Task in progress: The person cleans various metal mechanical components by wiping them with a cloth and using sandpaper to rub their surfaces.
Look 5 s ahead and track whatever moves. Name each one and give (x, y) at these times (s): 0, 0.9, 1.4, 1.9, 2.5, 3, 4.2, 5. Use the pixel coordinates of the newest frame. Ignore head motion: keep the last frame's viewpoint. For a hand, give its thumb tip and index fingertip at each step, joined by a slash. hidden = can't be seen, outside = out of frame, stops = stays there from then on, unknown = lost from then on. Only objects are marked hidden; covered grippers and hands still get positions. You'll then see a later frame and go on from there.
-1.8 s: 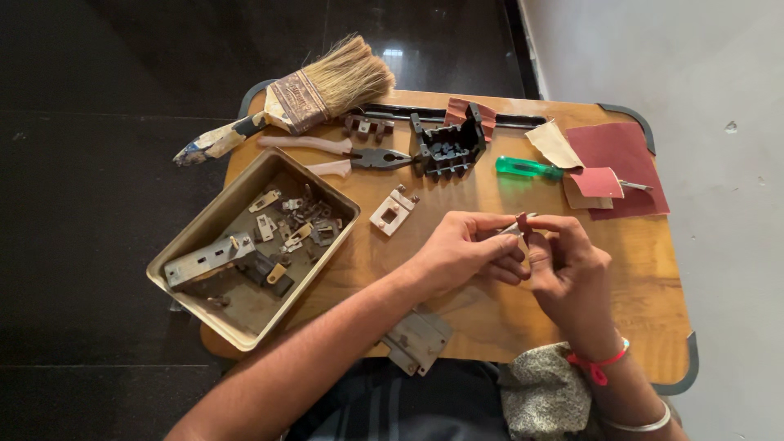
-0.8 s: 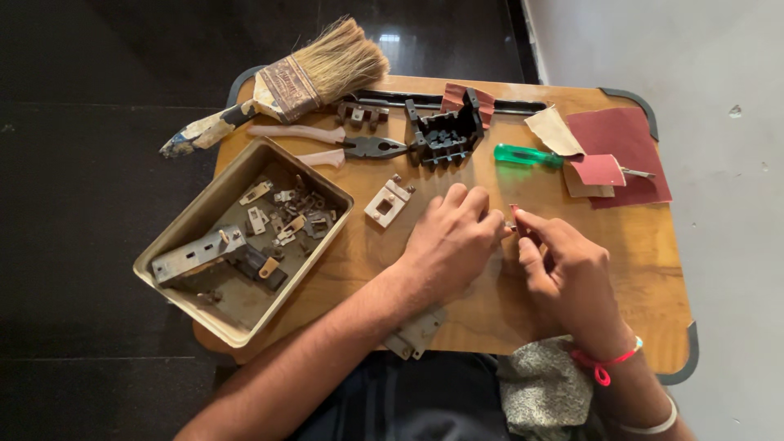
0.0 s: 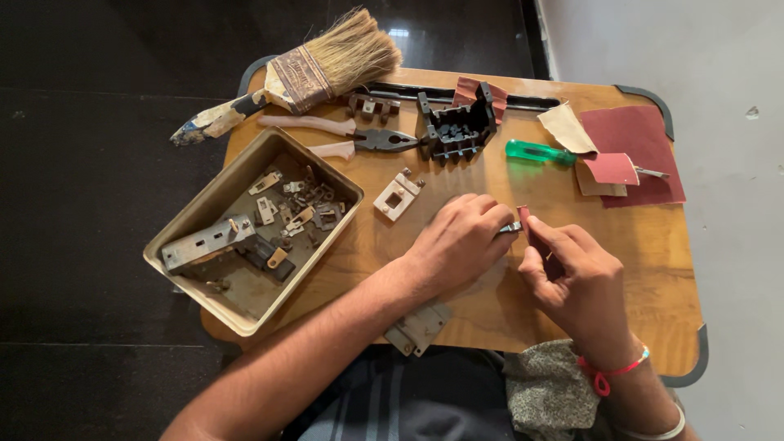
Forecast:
folded strip of red sandpaper: (524, 218) (528, 225) (527, 227) (530, 230) (528, 224) (529, 223) (530, 222) (525, 237)
left hand: (512, 236)/(505, 224) (520, 244)/(510, 228) (524, 245)/(521, 226) (526, 248)/(516, 229) (525, 243)/(518, 224) (527, 252)/(517, 229) (524, 246)/(521, 224) (526, 256)/(511, 237)
right hand: (531, 246)/(532, 216) (535, 243)/(531, 216) (537, 251)/(531, 222) (535, 264)/(531, 238) (537, 259)/(534, 230) (535, 251)/(532, 223) (540, 249)/(535, 221) (538, 259)/(527, 228)

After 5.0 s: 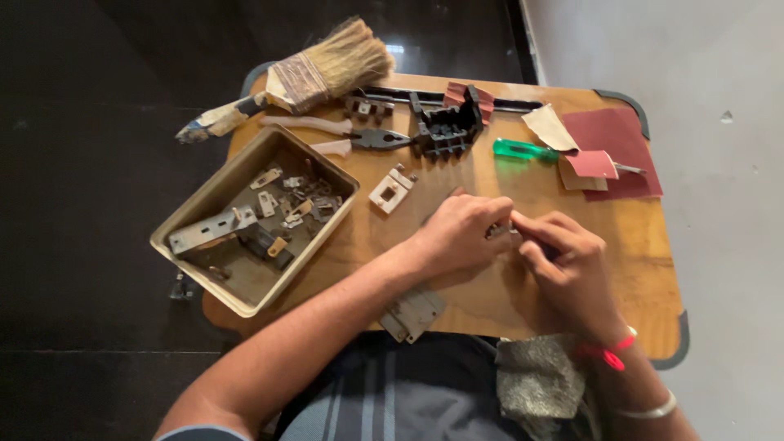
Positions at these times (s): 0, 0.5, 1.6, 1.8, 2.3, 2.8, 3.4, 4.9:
small laminated metal component: (496, 229) (500, 229) (513, 222) (518, 213) (496, 198) (497, 188) (503, 194) (499, 206)
folded strip of red sandpaper: (514, 223) (514, 209) (565, 203) (570, 196) (560, 183) (542, 175) (542, 181) (525, 194)
left hand: (515, 241)/(501, 225) (513, 237)/(503, 223) (523, 230)/(510, 218) (503, 182)/(519, 182) (488, 179)/(508, 190) (488, 174)/(505, 184) (524, 204)/(524, 188) (519, 213)/(516, 200)
right hand: (526, 243)/(516, 214) (528, 238)/(521, 210) (558, 209)/(523, 222) (555, 201)/(525, 210) (535, 180)/(536, 172) (539, 181)/(533, 184) (544, 189)/(532, 189) (529, 195)/(532, 195)

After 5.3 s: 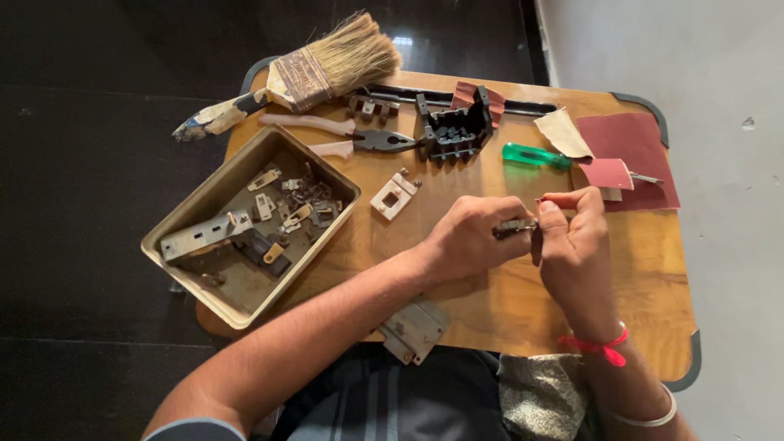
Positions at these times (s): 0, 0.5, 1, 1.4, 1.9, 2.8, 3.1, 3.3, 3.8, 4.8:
small laminated metal component: (513, 227) (512, 228) (513, 232) (514, 231) (513, 220) (514, 220) (510, 220) (510, 226) (507, 212) (502, 202)
folded strip of red sandpaper: (537, 233) (535, 233) (536, 231) (544, 206) (571, 240) (546, 203) (541, 207) (542, 202) (539, 202) (569, 185)
left hand: (530, 238)/(529, 222) (529, 239)/(525, 221) (529, 243)/(526, 222) (535, 241)/(526, 221) (529, 236)/(534, 211) (533, 227)/(534, 207) (529, 226)/(531, 208) (528, 234)/(530, 215) (528, 218)/(527, 203) (525, 211)/(521, 197)
right hand: (547, 204)/(549, 204) (545, 203)/(549, 204) (548, 203)/(552, 204) (552, 205)/(558, 205) (573, 198)/(566, 198) (552, 206)/(559, 211) (545, 210)/(551, 216) (548, 203)/(552, 209) (543, 207)/(549, 211) (620, 203)/(594, 184)

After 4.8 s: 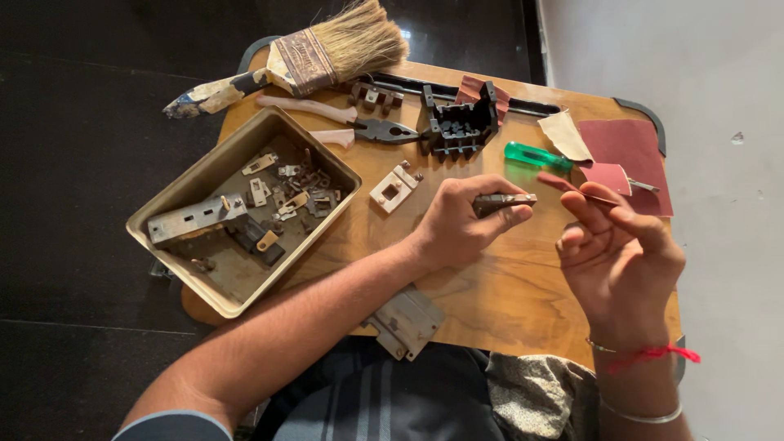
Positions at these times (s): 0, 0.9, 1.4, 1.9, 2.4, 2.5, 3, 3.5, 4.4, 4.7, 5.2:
small laminated metal component: (503, 202) (503, 214) (509, 216) (511, 223) (512, 229) (512, 217) (515, 221) (517, 235) (513, 229) (516, 236) (519, 241)
folded strip of red sandpaper: (571, 189) (535, 218) (545, 208) (542, 207) (543, 206) (538, 209) (537, 213) (554, 211) (550, 209) stops
left hand: (527, 213)/(523, 199) (522, 221)/(532, 200) (531, 221)/(531, 202) (528, 226)/(530, 208) (528, 233)/(533, 215) (528, 220)/(529, 203) (527, 224)/(532, 204) (533, 245)/(543, 224) (531, 236)/(532, 220) (532, 242)/(537, 222) (530, 245)/(535, 223)
right hand: (621, 210)/(596, 190) (532, 223)/(547, 236) (551, 219)/(554, 199) (547, 210)/(548, 201) (548, 213)/(547, 206) (545, 220)/(543, 213) (543, 221)/(546, 212) (561, 217)/(561, 208) (560, 217)/(560, 204) stops

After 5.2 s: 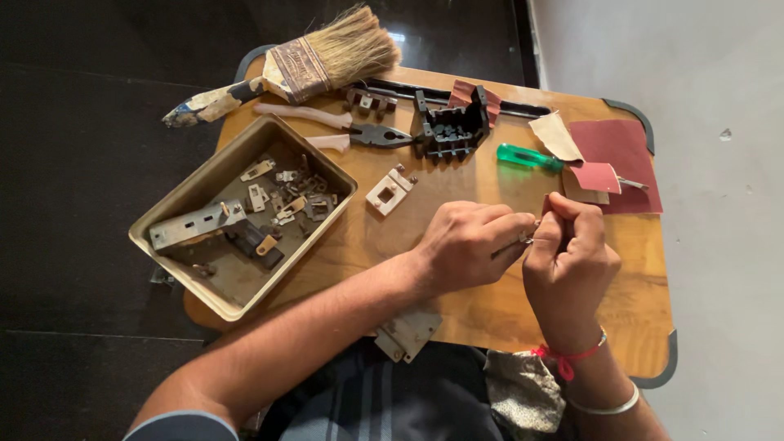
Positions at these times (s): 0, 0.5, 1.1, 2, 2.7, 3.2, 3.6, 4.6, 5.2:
small laminated metal component: (517, 241) (527, 239) (516, 223) (523, 237) (525, 232) (519, 227) (529, 238) (512, 219) (515, 223)
folded strip of red sandpaper: (546, 206) (554, 205) (563, 223) (557, 204) (552, 211) (542, 216) (555, 207) (534, 214) (538, 216)
left hand: (528, 244)/(533, 223) (530, 244)/(534, 223) (537, 230)/(535, 208) (535, 238)/(540, 217) (534, 233)/(535, 210) (531, 229)/(532, 203) (533, 238)/(535, 213) (528, 224)/(508, 205) (528, 233)/(511, 214)
right hand: (557, 212)/(558, 201) (561, 212)/(567, 198) (577, 235)/(573, 212) (563, 214)/(567, 196) (557, 219)/(561, 200) (546, 227)/(551, 208) (559, 220)/(562, 202) (541, 226)/(542, 206) (549, 223)/(549, 205)

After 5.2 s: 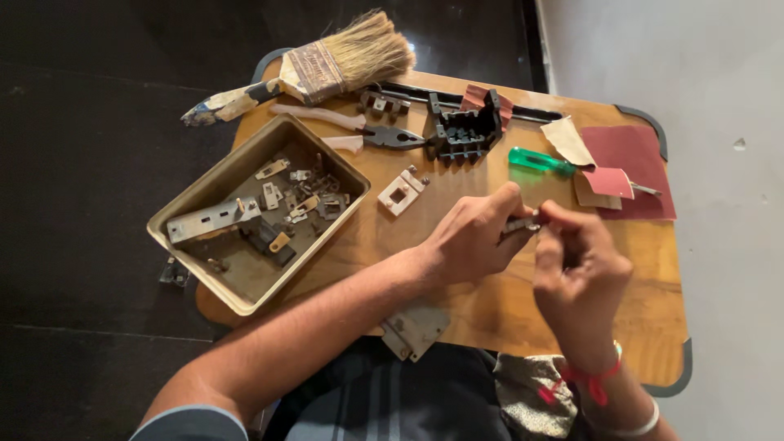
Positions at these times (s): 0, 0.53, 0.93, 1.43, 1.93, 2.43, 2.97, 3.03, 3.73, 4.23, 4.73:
folded strip of red sandpaper: (541, 218) (542, 215) (544, 217) (554, 210) (554, 210) (550, 217) (549, 216) (559, 209) (543, 224) stops
right hand: (553, 225)/(552, 207) (551, 225)/(553, 207) (551, 229)/(553, 210) (564, 219)/(565, 201) (563, 219)/(561, 201) (557, 228)/(557, 213) (559, 231)/(556, 211) (569, 215)/(566, 198) (555, 237)/(552, 214) stops

